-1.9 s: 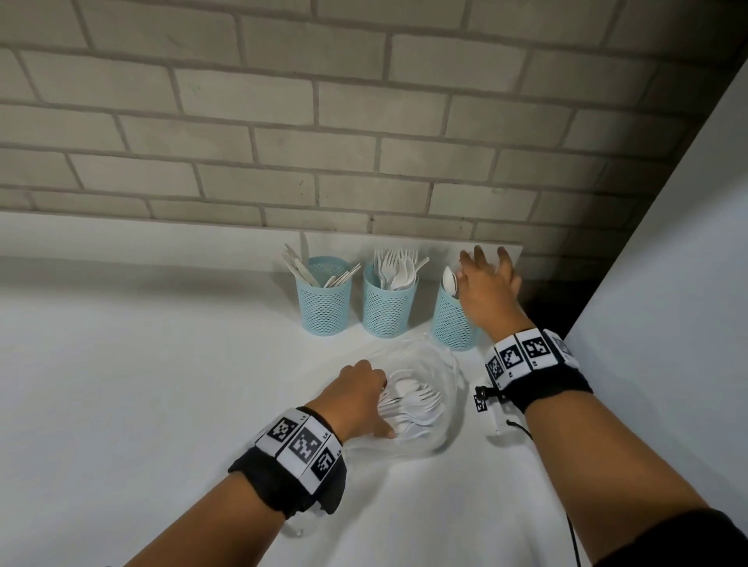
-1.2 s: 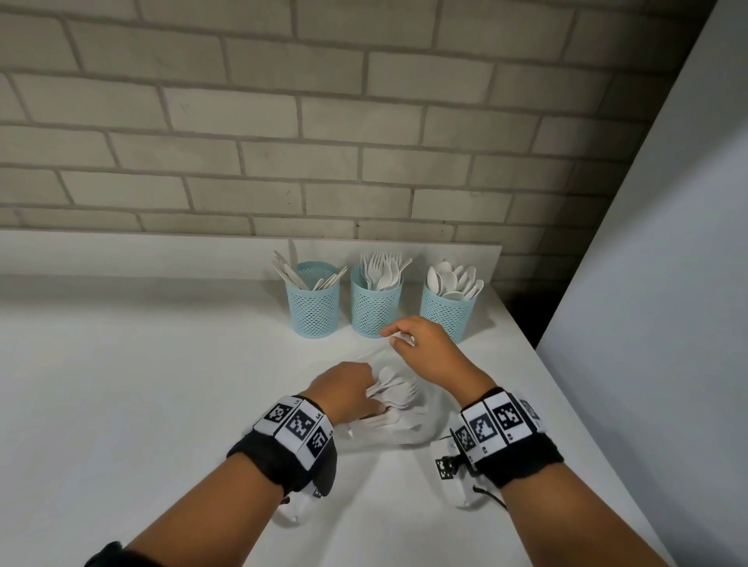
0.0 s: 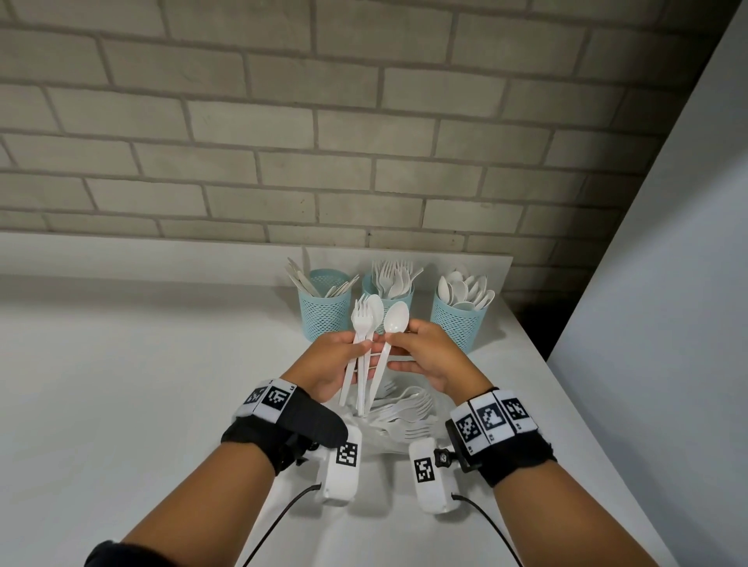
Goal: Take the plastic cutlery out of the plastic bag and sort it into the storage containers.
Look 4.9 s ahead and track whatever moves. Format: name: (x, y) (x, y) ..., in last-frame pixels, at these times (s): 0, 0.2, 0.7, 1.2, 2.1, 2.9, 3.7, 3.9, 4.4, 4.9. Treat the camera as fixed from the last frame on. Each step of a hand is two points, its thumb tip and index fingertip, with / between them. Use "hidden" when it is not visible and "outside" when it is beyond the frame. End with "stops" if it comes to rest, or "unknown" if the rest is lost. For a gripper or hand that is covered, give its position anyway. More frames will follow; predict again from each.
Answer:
pair of white plastic spoons: (385, 351) (387, 347) (391, 335) (409, 338) (478, 276) hidden hidden hidden hidden hidden
bunch of white plastic forks: (356, 348) (357, 349) (366, 348) (371, 349) (373, 331) (378, 328) (390, 263) (388, 272) (378, 282) hidden
left hand: (369, 344)/(384, 339) (368, 342)/(385, 336) (378, 343)/(386, 339) (387, 331)/(398, 339) (373, 308)/(397, 321) (383, 317)/(394, 325) (401, 403)/(397, 386) (398, 424)/(391, 392) (395, 431)/(393, 394) (394, 429)/(385, 403)
right hand: (384, 334)/(381, 326) (386, 326)/(384, 321) (384, 311)/(378, 315) (401, 315)/(395, 314) (476, 272)/(480, 262) (371, 308)/(376, 301) (403, 245)/(391, 242) (398, 254)/(394, 255) (392, 270)/(391, 244) (389, 280)/(383, 262)

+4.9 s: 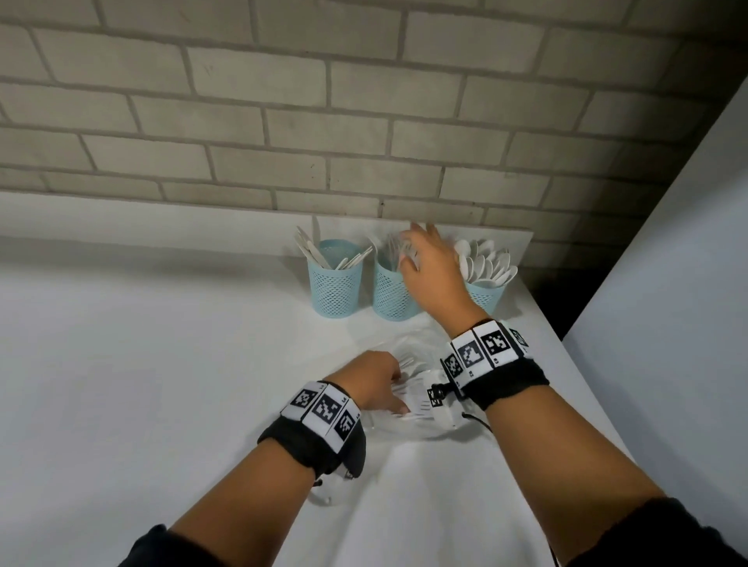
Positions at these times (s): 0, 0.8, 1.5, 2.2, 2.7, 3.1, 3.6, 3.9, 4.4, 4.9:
clear plastic cutlery bag: (411, 392) (424, 402) (423, 408) (426, 411) (423, 405) (431, 401) stops
pair of white plastic knives: hidden hidden hidden (409, 389) (407, 366) (408, 330) (411, 328) (409, 311) (363, 195) (342, 233)
white plastic spoon: hidden hidden hidden hidden hidden (386, 327) (384, 321) (375, 321) (335, 301) (338, 305)
bunch of white plastic forks: hidden hidden hidden (394, 374) (387, 357) (375, 344) (373, 343) (365, 341) (334, 330) (332, 337)
left hand: (406, 408)/(396, 381) (414, 412)/(399, 382) (412, 406)/(395, 393) (406, 398)/(398, 395) (402, 371)/(402, 373) (398, 333)/(401, 330) (398, 321)/(408, 322) (386, 319)/(396, 316) (343, 292)/(352, 292) (346, 307)/(358, 300)
right hand: (405, 254)/(399, 234) (427, 359)/(417, 352) (425, 365)/(424, 366) (424, 362)/(426, 365) (445, 318)/(422, 339) (406, 308)/(400, 323) (400, 308)/(395, 312) (395, 294)/(392, 295) (353, 186)/(351, 189) (348, 232)/(345, 232)

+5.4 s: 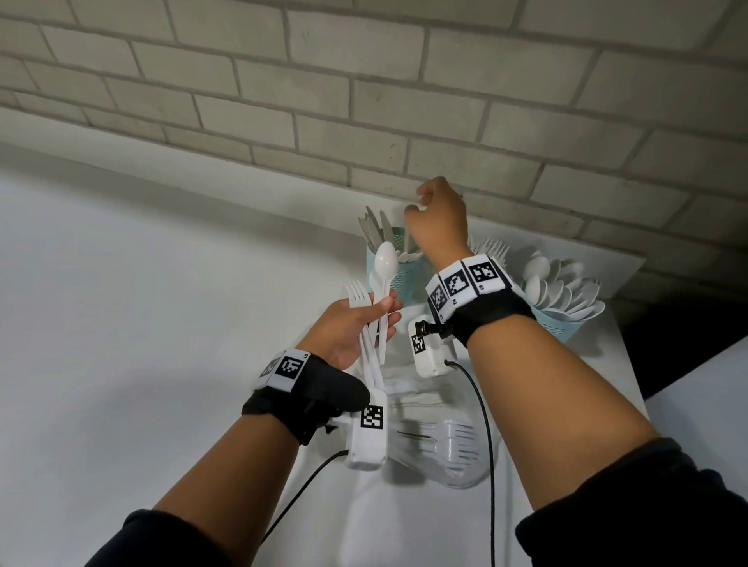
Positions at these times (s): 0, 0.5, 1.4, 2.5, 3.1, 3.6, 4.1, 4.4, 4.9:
white plastic spoon: (385, 295) (436, 315) hidden hidden hidden hidden hidden hidden hidden
bunch of white plastic forks: (365, 331) (403, 343) (447, 343) (444, 335) (465, 306) (462, 308) (519, 237) (472, 257) (455, 267)
left hand: (391, 299)/(399, 296) (434, 315)/(442, 319) (463, 334)/(478, 317) (472, 346)/(473, 339) (444, 302)/(470, 327) (444, 330)/(461, 348) (424, 362)/(411, 371) (398, 386)/(407, 374) (426, 402)/(433, 382)
right hand: (413, 205)/(418, 194) (431, 278)/(442, 273) (554, 283)/(550, 267) (464, 286)/(454, 266) (497, 271)/(510, 244) (489, 262)/(485, 251) (554, 209)/(555, 193) (488, 226)/(480, 233) (459, 265)/(460, 254)

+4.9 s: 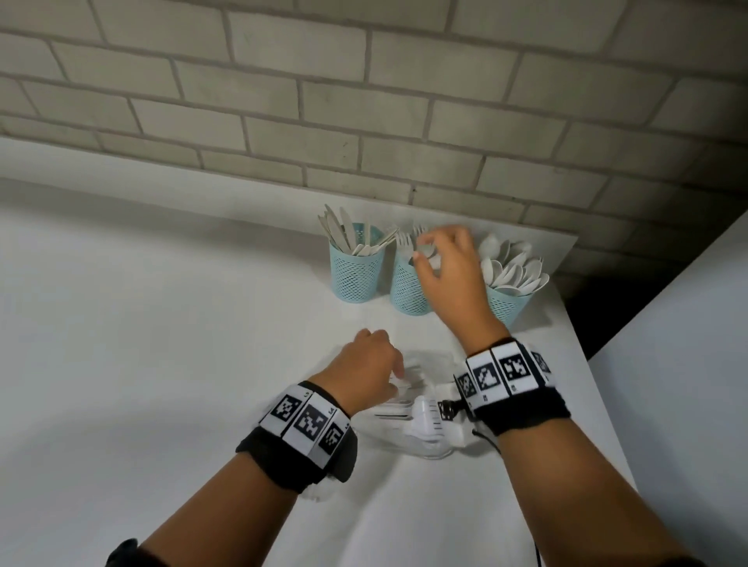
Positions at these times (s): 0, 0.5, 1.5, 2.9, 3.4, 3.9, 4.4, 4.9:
clear plastic cutlery bag: (407, 412) (413, 412) (429, 398) (412, 403) stops
white plastic knife: hidden hidden hidden (397, 312) (406, 305) (392, 254) (372, 213) hidden
bunch of white plastic forks: hidden hidden hidden (391, 318) (388, 312) (362, 283) (346, 271) (346, 271)
left hand: (399, 384)/(404, 365) (407, 406)/(388, 368) (409, 376)/(392, 361) (405, 303)/(424, 293) (411, 297)/(419, 285) (373, 254)/(381, 258) (344, 246)/(363, 244) (359, 247)/(369, 244)
right hand: (418, 253)/(419, 242) (420, 372)/(427, 352) (424, 353)/(425, 357) (434, 290)/(433, 297) (398, 282)/(402, 284) (385, 223)/(391, 216) (385, 184)/(380, 167) (345, 211)/(355, 207)

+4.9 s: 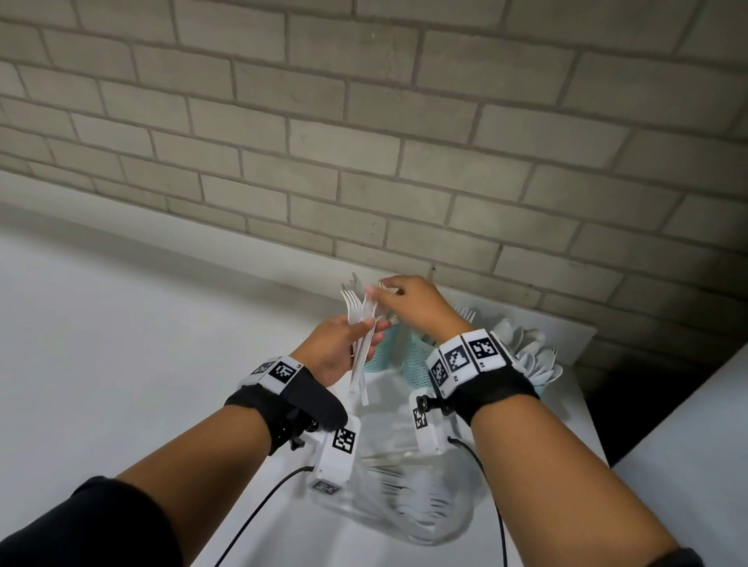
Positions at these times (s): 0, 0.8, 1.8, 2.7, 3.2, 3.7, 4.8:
bunch of white plastic forks: (360, 341) (407, 374) (458, 278) hidden hidden hidden hidden
left hand: (374, 321)/(384, 318) (425, 367)/(433, 365) (393, 488)/(401, 448) (401, 509)/(404, 460) (399, 473)/(386, 446) (397, 479)/(384, 457) (392, 466)/(387, 456)
right hand: (364, 286)/(375, 282) (417, 334)/(411, 322) (489, 259)/(480, 251) (435, 324)/(426, 315) (435, 441)/(428, 444) (444, 470)/(451, 440) (457, 459)/(456, 466)

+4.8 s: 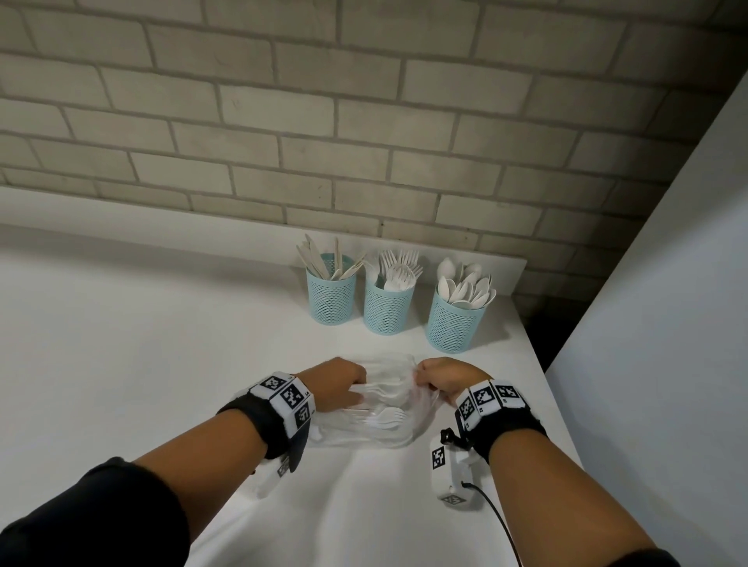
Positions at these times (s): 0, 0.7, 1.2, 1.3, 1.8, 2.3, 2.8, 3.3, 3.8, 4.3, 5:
pair of white plastic knives: hidden (366, 337) (374, 325) (375, 325) (371, 278) (343, 240) hidden hidden hidden hidden hidden
bunch of white plastic forks: (372, 386) (358, 316) (354, 311) (354, 310) (334, 302) (310, 294) (307, 292) (313, 287) (355, 304) (383, 300) (380, 324)
left hand: (363, 393)/(358, 387) (370, 328)/(375, 330) (372, 311)/(388, 307) (374, 310)/(388, 307) (351, 300)/(364, 299) (317, 292)/(326, 281) (316, 290)/(322, 280) (322, 281)/(336, 285) (356, 292)/(374, 295) (384, 305)/(383, 318) (383, 324)/(392, 330)
right hand: (417, 380)/(417, 384) (391, 329)/(380, 316) (375, 304)/(375, 306) (375, 302)/(376, 306) (374, 256)/(377, 260) (339, 224)/(341, 233) (337, 238)/(334, 216) (313, 243)/(329, 232) (365, 275)/(361, 256) (372, 285)/(375, 276) (377, 297)/(381, 279)

